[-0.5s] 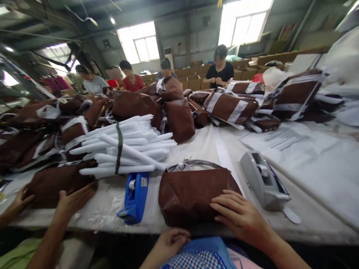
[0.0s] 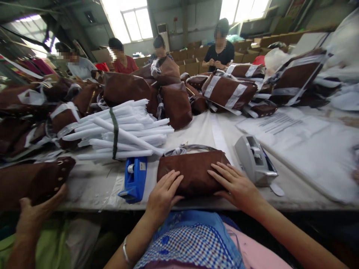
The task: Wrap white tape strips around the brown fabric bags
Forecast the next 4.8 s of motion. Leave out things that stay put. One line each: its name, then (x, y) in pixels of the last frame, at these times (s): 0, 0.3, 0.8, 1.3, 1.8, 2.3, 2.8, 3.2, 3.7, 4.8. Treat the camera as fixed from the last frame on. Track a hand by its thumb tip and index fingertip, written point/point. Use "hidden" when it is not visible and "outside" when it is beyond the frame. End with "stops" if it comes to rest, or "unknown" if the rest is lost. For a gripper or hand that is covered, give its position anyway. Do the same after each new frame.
left hand: (181, 193)/(183, 176) (180, 193)/(182, 181) (178, 193)/(184, 187) (172, 196)/(181, 188) (170, 191)/(178, 190) (173, 189)/(184, 185) (175, 190)/(184, 184) (175, 190)/(184, 186) (174, 191)/(183, 188) (186, 184)/(190, 175)
right hand: (216, 187)/(209, 171) (215, 186)/(210, 176) (216, 185)/(208, 182) (223, 186)/(213, 182) (222, 184)/(216, 185) (227, 182)/(220, 182) (221, 169)/(215, 161) (202, 174)/(204, 153) (208, 179)/(202, 174) (204, 182)/(200, 179)

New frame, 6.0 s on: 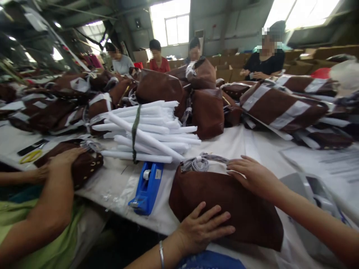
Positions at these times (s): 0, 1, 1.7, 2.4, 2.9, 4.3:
brown zippered handbag: (225, 205) (176, 195) (182, 194) (185, 206) (196, 197) (232, 239)
left hand: (214, 229)/(232, 229) (142, 199)/(148, 186) (177, 232)/(184, 219) (159, 203)/(160, 194) (161, 199)/(152, 185) (163, 195)/(154, 172)

